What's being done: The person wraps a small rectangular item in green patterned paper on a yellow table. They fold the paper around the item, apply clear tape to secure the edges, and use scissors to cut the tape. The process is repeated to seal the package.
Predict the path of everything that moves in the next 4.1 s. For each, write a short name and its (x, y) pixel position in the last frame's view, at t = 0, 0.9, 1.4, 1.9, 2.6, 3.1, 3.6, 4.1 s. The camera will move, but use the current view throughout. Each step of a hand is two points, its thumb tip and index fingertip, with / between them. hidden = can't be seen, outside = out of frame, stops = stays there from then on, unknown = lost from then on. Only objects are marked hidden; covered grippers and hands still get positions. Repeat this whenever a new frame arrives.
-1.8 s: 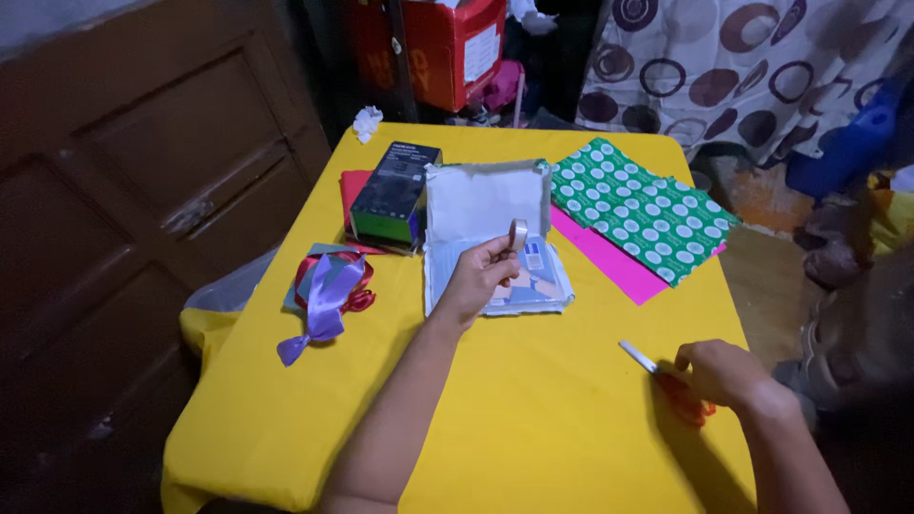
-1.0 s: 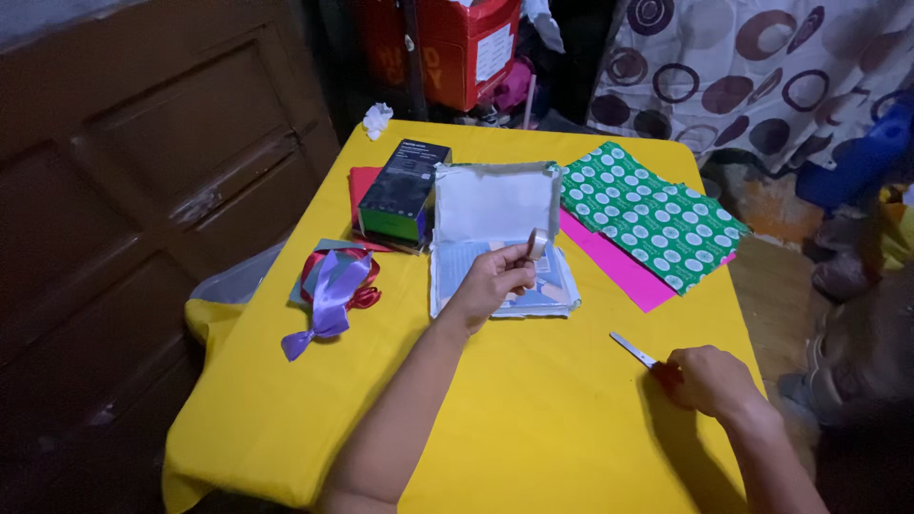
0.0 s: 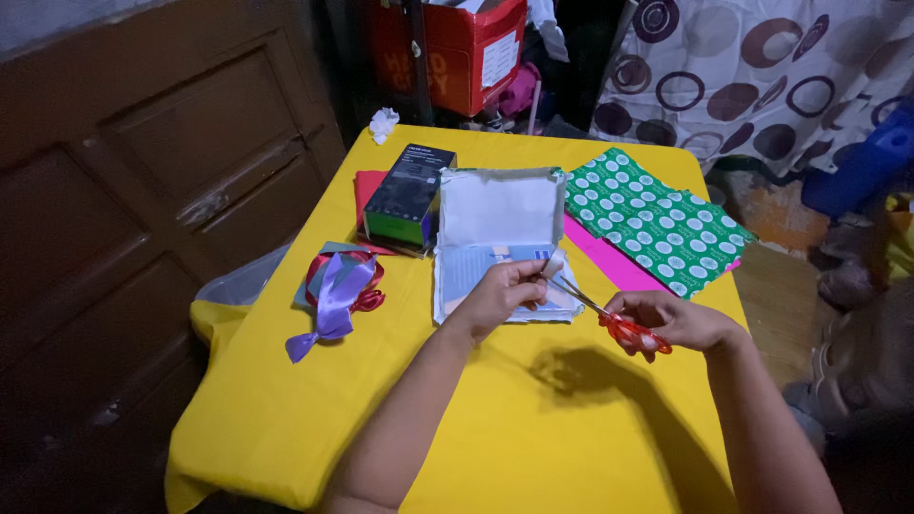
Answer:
orange-handled scissors: (611, 320) (602, 312) (601, 312) (597, 318) (597, 321) (638, 317) (641, 327) (672, 338)
left hand: (545, 291)/(562, 273) (548, 297)/(565, 278) (551, 299)/(565, 287) (549, 304)/(568, 282) (554, 310)/(571, 293) (547, 305)/(560, 282) stops
right hand: (639, 348)/(605, 322) (626, 331)/(600, 314) (635, 330)/(594, 321) (624, 342)/(592, 325) (625, 345)/(590, 331) (635, 337)/(624, 306) (644, 335)/(652, 334) (569, 306)/(571, 296)

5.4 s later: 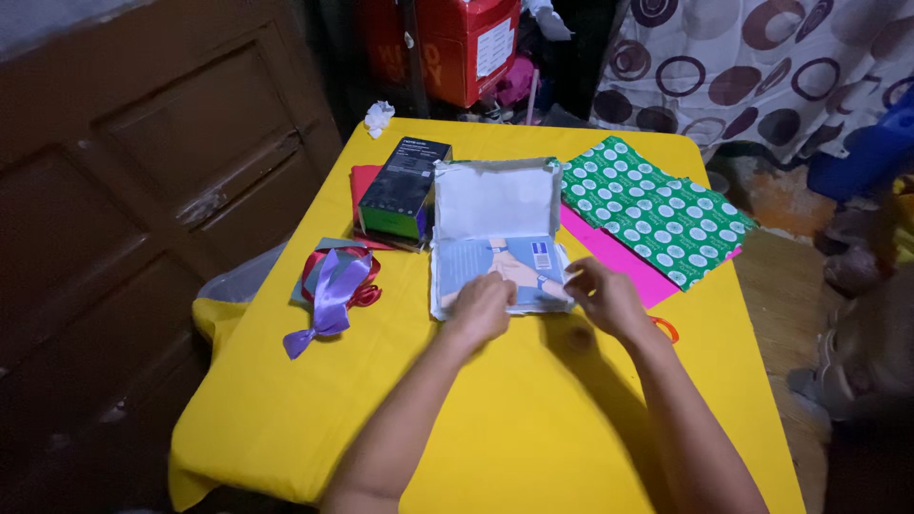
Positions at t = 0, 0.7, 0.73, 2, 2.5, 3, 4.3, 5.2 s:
green patterned wrapping paper with white backing: (497, 234) (496, 235) (496, 235) (505, 254) (507, 249) (504, 242) stops
left hand: (497, 309)/(510, 305) (500, 309)/(501, 309) (500, 309)/(501, 308) (514, 285)/(516, 283) (528, 280)/(524, 270) (533, 266)/(528, 260) (523, 267)/(528, 264) (535, 268)/(532, 265)
right hand: (569, 293)/(570, 272) (553, 316)/(542, 274) (553, 315)/(542, 274) (560, 295)/(568, 244) (562, 277)/(567, 231) (561, 259)/(562, 217) (544, 252)/(546, 249) (551, 273)/(549, 266)

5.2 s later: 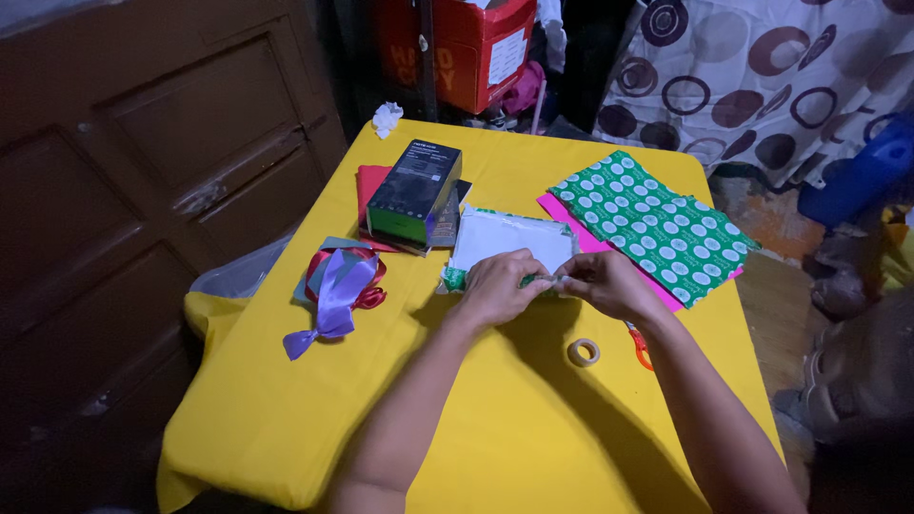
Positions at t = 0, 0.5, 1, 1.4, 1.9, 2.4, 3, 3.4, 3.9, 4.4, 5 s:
green patterned wrapping paper with white backing: (513, 251) (511, 252) (512, 252) (512, 252) (512, 251) (513, 252) (513, 253) (514, 263) (519, 281) (518, 281) (531, 265)
left hand: (547, 283)/(543, 279) (551, 285)/(544, 277) (550, 286)/(544, 282) (552, 285)/(545, 281) (549, 285)/(545, 282) (552, 286)/(547, 282) (551, 289)/(546, 285) (544, 314)/(543, 312) (467, 272)/(462, 271) (463, 280)/(441, 268) (476, 257)/(470, 243)
right hand: (561, 288)/(559, 281) (562, 283)/(560, 281) (564, 281)/(560, 281) (564, 283)/(560, 276) (572, 287)/(564, 279) (565, 287)/(563, 278) (560, 288)/(562, 280) (573, 297)/(577, 293) (581, 321)/(589, 308) (573, 321)/(580, 298) (603, 312)/(611, 284)

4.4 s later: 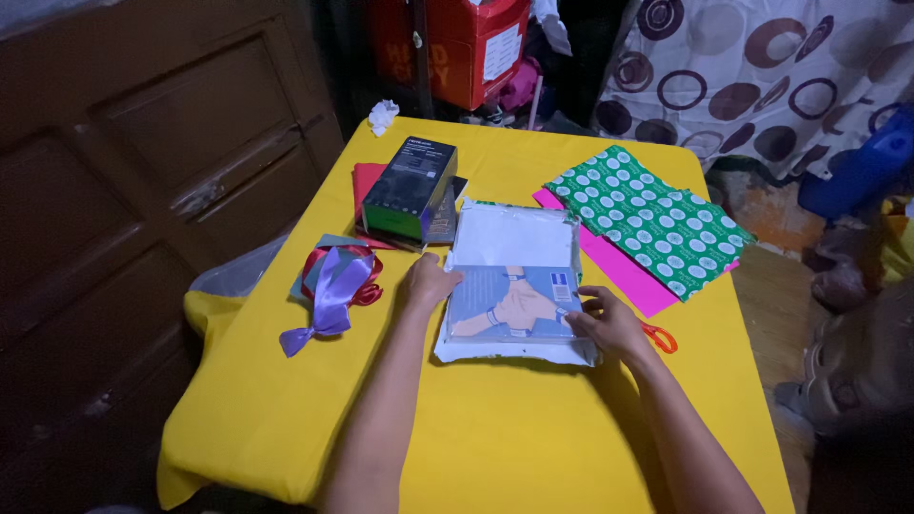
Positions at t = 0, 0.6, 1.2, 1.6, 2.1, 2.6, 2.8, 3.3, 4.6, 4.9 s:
blue book with hands illustration: (513, 303) (529, 288) (509, 273) (501, 272) (509, 292) (513, 295) (511, 297) (515, 298) (516, 319) hidden
green patterned wrapping paper with white backing: (516, 277) (528, 261) (513, 233) (494, 238) (493, 264) (497, 264) (495, 264) (499, 265) (521, 273) (530, 291)
left hand: (461, 276)/(439, 265) (472, 253)/(467, 239) (462, 241)/(451, 225) (456, 251)/(440, 239) (456, 278)/(446, 275) (448, 282)/(442, 273) (448, 283)/(440, 273) (445, 289)/(439, 274) (455, 303)/(481, 283) (481, 314)/(492, 289)
right hand: (570, 315)/(578, 293) (601, 306)/(608, 278) (584, 319)/(595, 291) (601, 326)/(605, 322) (569, 304)/(563, 281) (555, 297)/(569, 283) (562, 303)/(575, 293) (504, 336)/(513, 284) (540, 296)/(554, 266) (578, 300)/(579, 288)

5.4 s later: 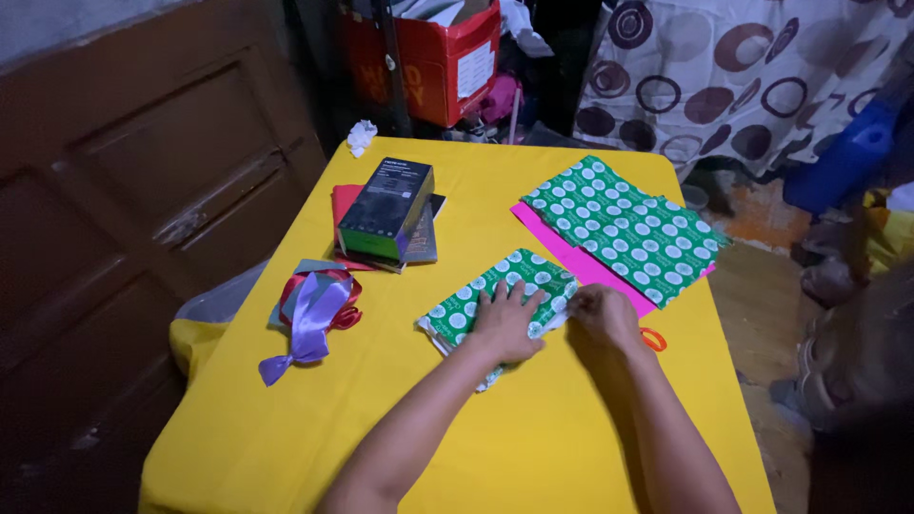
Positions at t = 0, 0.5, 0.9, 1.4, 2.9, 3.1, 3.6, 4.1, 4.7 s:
left hand: (539, 345)/(538, 292) (536, 326)/(526, 318) (513, 336)/(524, 322) (455, 349)/(462, 338) (438, 340)/(443, 338) (447, 342)/(450, 340) (483, 345)/(487, 339) (477, 348)/(476, 348) (478, 342)/(479, 343)
right hand: (576, 312)/(574, 302) (581, 307)/(574, 286) (576, 317)/(566, 286) (567, 313)/(555, 296) (563, 344)/(556, 333) (557, 346)/(557, 336) (564, 352)/(560, 339) (563, 350)/(554, 332) (565, 355)/(550, 335)

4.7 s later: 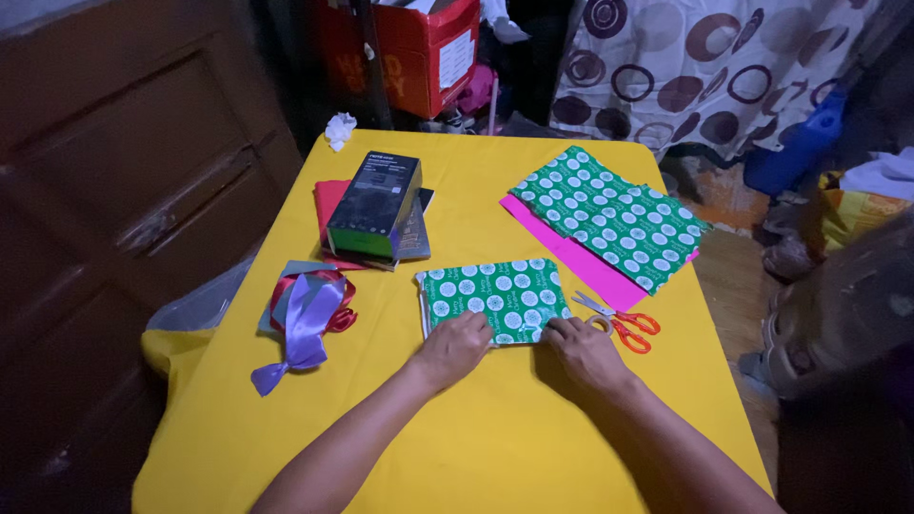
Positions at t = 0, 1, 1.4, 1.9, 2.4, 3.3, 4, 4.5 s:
blue book with hands illustration: hidden hidden (513, 324) (513, 324) (493, 303) (490, 302) (478, 295) (491, 303)
green patterned wrapping paper with white backing: (493, 303) (491, 303) (497, 300) (496, 271) (481, 262) (484, 264) stops
left hand: (478, 342)/(480, 343) (478, 346)/(481, 344) (465, 332)/(476, 328) (465, 309)/(471, 285) (485, 351)/(488, 348) (468, 348)/(465, 334) (472, 344)/(465, 333) (430, 302)/(420, 284)
right hand: (564, 351)/(547, 331) (548, 342)/(543, 331) (556, 344)/(557, 333) (541, 356)/(537, 346) (552, 345)/(547, 331) (525, 304)/(525, 294) (490, 273)/(490, 266) (555, 299)/(558, 292)

